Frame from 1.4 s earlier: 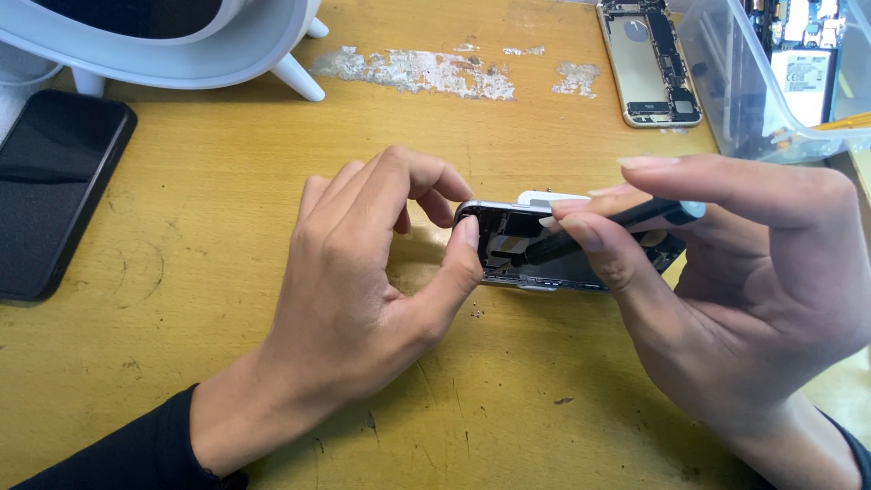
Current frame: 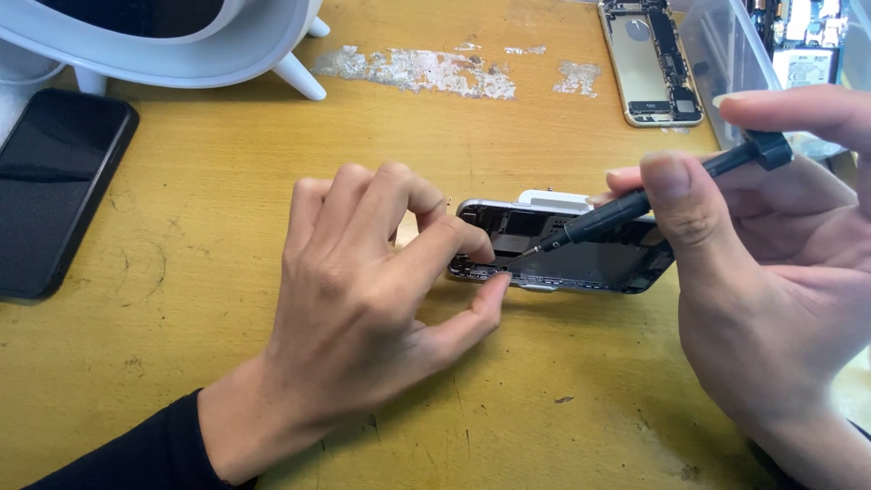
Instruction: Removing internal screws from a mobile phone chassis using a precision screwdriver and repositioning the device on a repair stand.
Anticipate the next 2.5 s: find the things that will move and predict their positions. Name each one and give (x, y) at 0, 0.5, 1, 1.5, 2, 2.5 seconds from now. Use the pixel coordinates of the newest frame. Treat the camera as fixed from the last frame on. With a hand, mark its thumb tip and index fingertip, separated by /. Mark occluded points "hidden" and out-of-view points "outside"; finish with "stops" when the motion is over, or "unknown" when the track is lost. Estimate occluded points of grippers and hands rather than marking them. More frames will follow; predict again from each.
dark precision screwdriver: (648, 200) (642, 202) (638, 212) (615, 222) (611, 224) (591, 213)
left hand: (497, 264)/(469, 253) (490, 252)/(475, 263) (489, 278)/(464, 218) (462, 238)/(457, 217) (462, 239)/(458, 218) (471, 236)/(460, 219)
right hand: (658, 144)/(719, 119) (649, 151)/(712, 120) (623, 172)/(695, 139) (592, 195)/(669, 153) (585, 200)/(665, 156) (557, 212)/(631, 136)

